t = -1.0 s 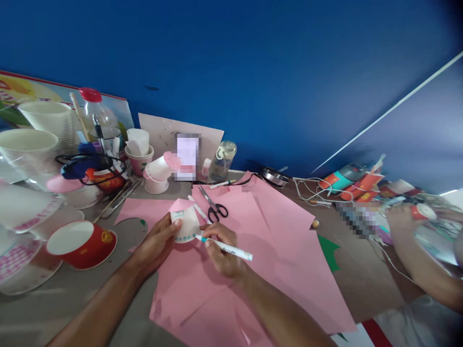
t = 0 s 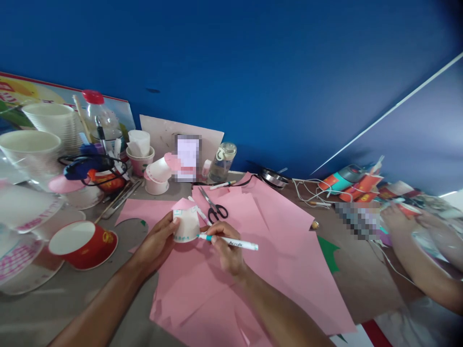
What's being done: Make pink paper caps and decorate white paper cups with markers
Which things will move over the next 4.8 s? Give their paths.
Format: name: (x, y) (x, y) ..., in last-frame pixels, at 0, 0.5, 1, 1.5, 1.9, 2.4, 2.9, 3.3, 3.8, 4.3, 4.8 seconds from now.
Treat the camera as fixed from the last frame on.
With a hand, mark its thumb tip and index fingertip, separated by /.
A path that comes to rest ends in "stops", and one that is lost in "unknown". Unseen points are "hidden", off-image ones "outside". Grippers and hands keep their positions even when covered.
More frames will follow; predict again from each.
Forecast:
white marker with teal band: (231, 242) (222, 253) (223, 253) (225, 250) (225, 250) (225, 250) (224, 249) (228, 246) (225, 251) (225, 249) (227, 247)
right hand: (212, 236)/(208, 238) (203, 247)/(198, 246) (203, 246)/(198, 246) (206, 244)/(200, 244) stops

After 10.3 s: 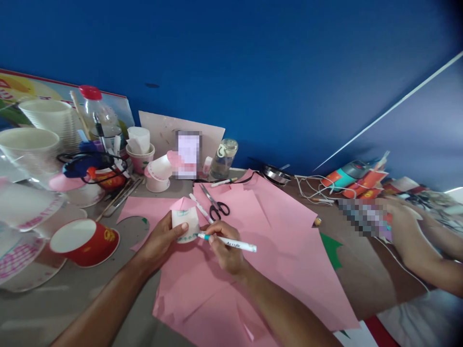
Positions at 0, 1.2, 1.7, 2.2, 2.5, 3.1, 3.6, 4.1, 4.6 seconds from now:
white paper cup with teal and pink drawings: (185, 225) (186, 224) (186, 223) (187, 224) (186, 224) (185, 223) (185, 220) (176, 212) (158, 216)
white marker with teal band: (229, 242) (230, 242) (233, 238) (232, 238) (231, 238) (236, 227) (233, 233) (228, 235) (230, 238)
left hand: (191, 223)/(189, 217) (190, 223)/(189, 218) (190, 222)/(192, 213) (189, 222)/(189, 216) (190, 222)/(190, 214) (187, 221)/(190, 211) (186, 217)/(192, 204) (169, 204)/(180, 199) (148, 205)/(182, 203)
right hand: (210, 236)/(206, 239) (210, 236)/(206, 239) (215, 231)/(210, 234) (213, 233)/(210, 236) (213, 232)/(209, 236) (227, 215)/(219, 206) (221, 218)/(215, 207) (218, 221)/(214, 211) (217, 223)/(213, 211)

